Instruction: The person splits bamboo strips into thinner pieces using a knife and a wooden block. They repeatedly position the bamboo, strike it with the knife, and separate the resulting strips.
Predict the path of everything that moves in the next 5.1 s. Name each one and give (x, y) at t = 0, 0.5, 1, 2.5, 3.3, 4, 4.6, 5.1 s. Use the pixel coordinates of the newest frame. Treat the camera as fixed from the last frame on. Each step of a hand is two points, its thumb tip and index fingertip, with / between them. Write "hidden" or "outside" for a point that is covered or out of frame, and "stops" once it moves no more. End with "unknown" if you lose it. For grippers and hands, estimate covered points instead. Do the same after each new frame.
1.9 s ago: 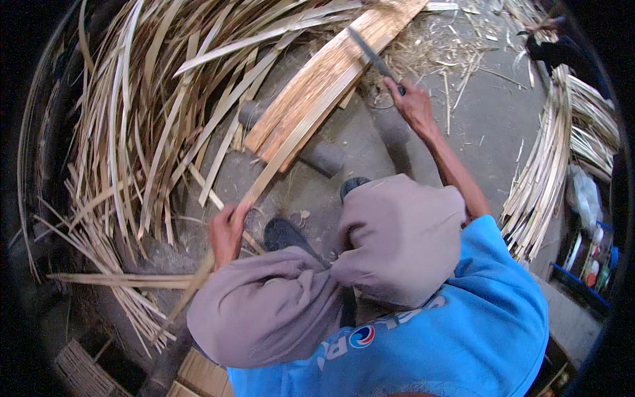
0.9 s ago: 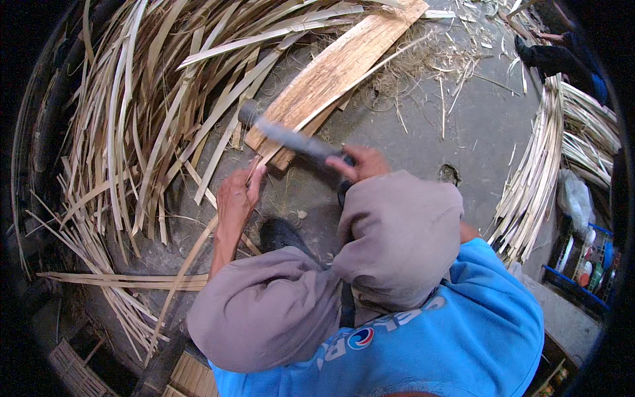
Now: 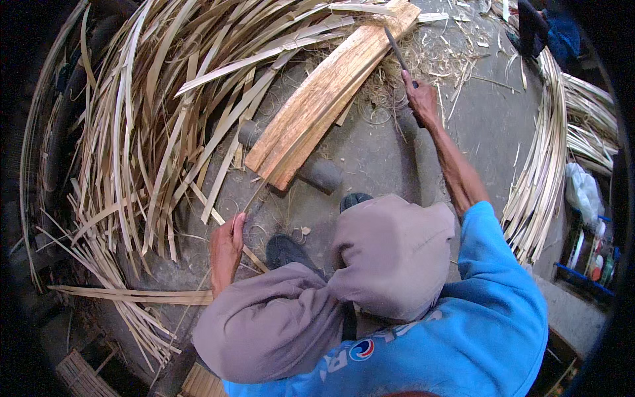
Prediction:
black-handled knife: (401, 60) (323, 108) (355, 69) (358, 74) (350, 84) (274, 192) (281, 188) (305, 156)
left hand: (243, 215)/(243, 213) (246, 218)/(246, 221) (241, 222)/(240, 217) (238, 230)/(232, 214) (255, 190)/(256, 190) (253, 200)/(249, 209) (250, 199)/(252, 218) (249, 205)/(248, 217)
right hand: (389, 81)/(397, 95) (333, 137)/(350, 141) (366, 83)/(379, 92) (365, 92)/(375, 105) (364, 103)/(377, 114) (304, 188)/(315, 177) (309, 191)/(322, 182) (336, 159)/(347, 158)

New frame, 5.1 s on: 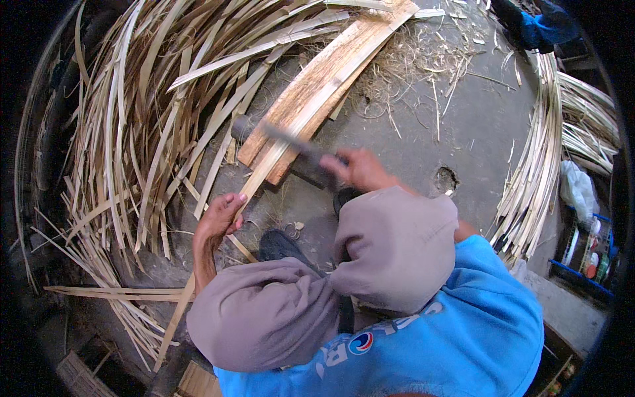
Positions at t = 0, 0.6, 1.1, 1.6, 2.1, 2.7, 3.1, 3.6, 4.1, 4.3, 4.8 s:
black-handled knife: (303, 148) (416, 68) (398, 108) stops
long bamboo strip: (266, 166) (265, 170) (152, 232) (112, 231) (122, 291) (139, 302) (147, 302) (141, 313) (155, 292) (150, 300) (141, 300)
left hand: (244, 196)/(243, 209) (220, 229)/(219, 238) (118, 272)/(123, 291) (88, 306)/(93, 292) (173, 247)/(160, 244) (169, 268)/(168, 264) (220, 256)/(221, 245) (162, 286)/(170, 275) (153, 279)/(158, 279) (149, 285)/(156, 284) (157, 287)/(162, 281)
right hand: (334, 152)/(345, 152) (409, 82)/(413, 98) (365, 68)/(361, 39) (249, 164)/(244, 147) (244, 234)/(231, 218) (275, 251)/(268, 249) (277, 252)/(272, 249) (277, 248)/(276, 247) (270, 243)/(280, 244) (263, 248)/(274, 250) (261, 245)/(271, 246)

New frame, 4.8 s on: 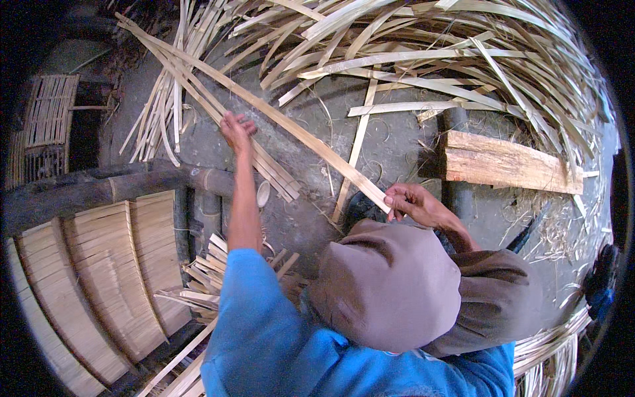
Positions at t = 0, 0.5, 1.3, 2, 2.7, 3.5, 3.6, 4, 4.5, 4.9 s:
long bamboo strip: (266, 109) (266, 115) (269, 122) (221, 99) (273, 176) stops
long bamboo strip: hidden hidden hidden hidden hidden (175, 396) (171, 395) (153, 394) (235, 261) (533, 164)
left hand: (228, 113)/(236, 113) (228, 96)/(227, 103) (230, 118)/(233, 122) (238, 140)/(240, 139) (291, 221)/(289, 220) (175, 374)/outside (173, 378)/(172, 393) (155, 394)/(153, 374) unknown
right hand: (387, 199)/(384, 206) (386, 204)/(385, 212) (380, 204)/(379, 212) (375, 196)/(369, 190) (372, 205)/(362, 201) (340, 228)/(337, 236) (343, 229)/(339, 237) (356, 211)/(350, 218) (417, 174)/(401, 179) (466, 182)/(452, 185)

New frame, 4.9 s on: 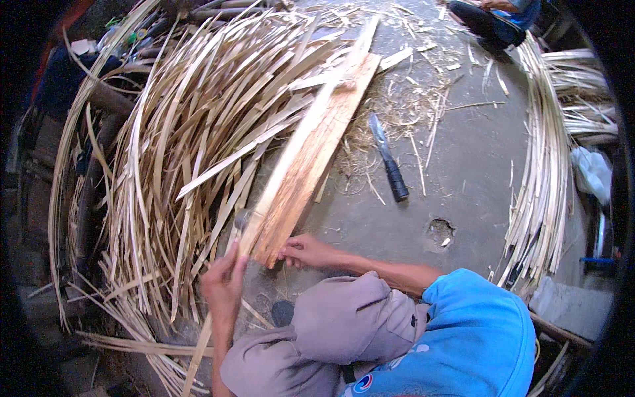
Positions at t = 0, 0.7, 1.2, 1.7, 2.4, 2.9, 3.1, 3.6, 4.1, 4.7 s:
black-handled knife: (388, 159) (388, 159) (388, 159) (385, 156) (382, 153) (366, 195) (323, 200) (307, 226) (370, 127) (296, 242)
long bamboo strip: (275, 184) (304, 203) (306, 211) (314, 197) (298, 191) (301, 198) (301, 196) (302, 185) (306, 198) (295, 194)
left hand: (239, 262)/(231, 244) (287, 260)/(277, 245) (261, 329)/(251, 317) (261, 326)/(259, 324) (260, 273)/(277, 289) (273, 277)/(278, 287) (272, 275)/(279, 286) (270, 283)/(277, 295) (255, 318)/(267, 326) (248, 295)/(258, 307)
right hand: (281, 250)/(283, 260) (307, 211)/(303, 214) (331, 157)/(327, 158) (343, 124)/(339, 122) (385, 173)/(395, 158) (360, 189)/(370, 192) (334, 223)/(348, 218) (338, 225)/(351, 219) (364, 139)/(374, 146) (325, 241)/(337, 232)

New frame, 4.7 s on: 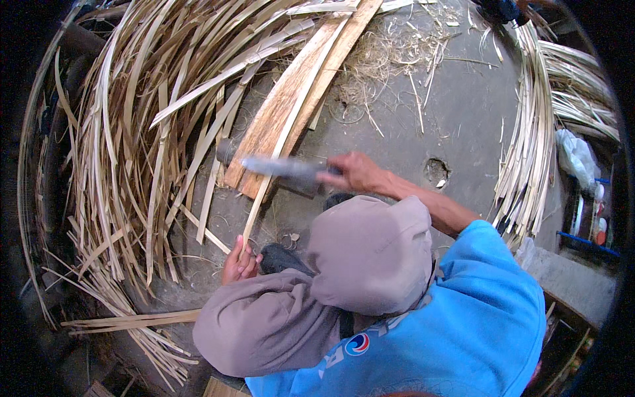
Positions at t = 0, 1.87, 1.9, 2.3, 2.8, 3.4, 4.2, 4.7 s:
black-handled knife: (293, 170) (391, 41) (381, 42) (317, 143) (257, 188) (278, 171) (328, 147) (268, 199)
long bamboo strip: (294, 116) (294, 119) (285, 126) (285, 125) (288, 120) (281, 130) stops
left hand: (234, 239)/(247, 252) (238, 271)/(249, 278) (238, 271)/(249, 278) (202, 200)/(204, 206) (309, 74)/(294, 79) (313, 64)/(308, 68) (320, 63)/(314, 63) (320, 63)/(314, 64)
right hand: (325, 170)/(336, 162) (373, 64)/(385, 82) (375, 62)/(388, 81) (331, 167)/(341, 163) (313, 208)/(317, 213) (318, 183)/(315, 182) (329, 157)/(335, 172) (320, 203)/(316, 202)

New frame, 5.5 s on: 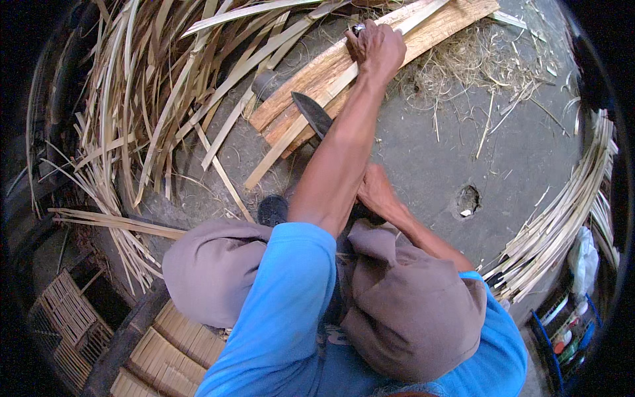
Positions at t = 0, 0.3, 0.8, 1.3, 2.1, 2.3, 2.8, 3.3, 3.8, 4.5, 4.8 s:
black-handled knife: (319, 119) (339, 97) (336, 115) (298, 158) (324, 118) (335, 100) (306, 134) (362, 106) (421, 81) (355, 105) (439, 51)
long bamboo strip: (337, 86) (321, 101) (344, 88) (323, 97) (326, 90) (321, 95) (321, 95) (318, 92) (344, 65) (360, 73) (352, 93)
left hand: (381, 38)/(371, 41) (387, 42)/(376, 41) (399, 43)/(389, 42) (390, 39)/(377, 38) (381, 30)/(374, 27) (386, 36)/(380, 30) (386, 38)/(381, 30) (382, 37)/(372, 29) (276, 138)/(264, 152) (259, 203)/(260, 220) (244, 222)/(248, 237)
right hand: (342, 176)/(341, 174) (354, 150)/(354, 149) (359, 158)/(363, 170) (326, 190)/(323, 177) (351, 158)/(356, 164) (349, 172)/(348, 171) (330, 186)/(329, 178) (312, 228)/(310, 215) (417, 105)/(434, 91) (382, 128)/(398, 128) (434, 68)/(440, 88)

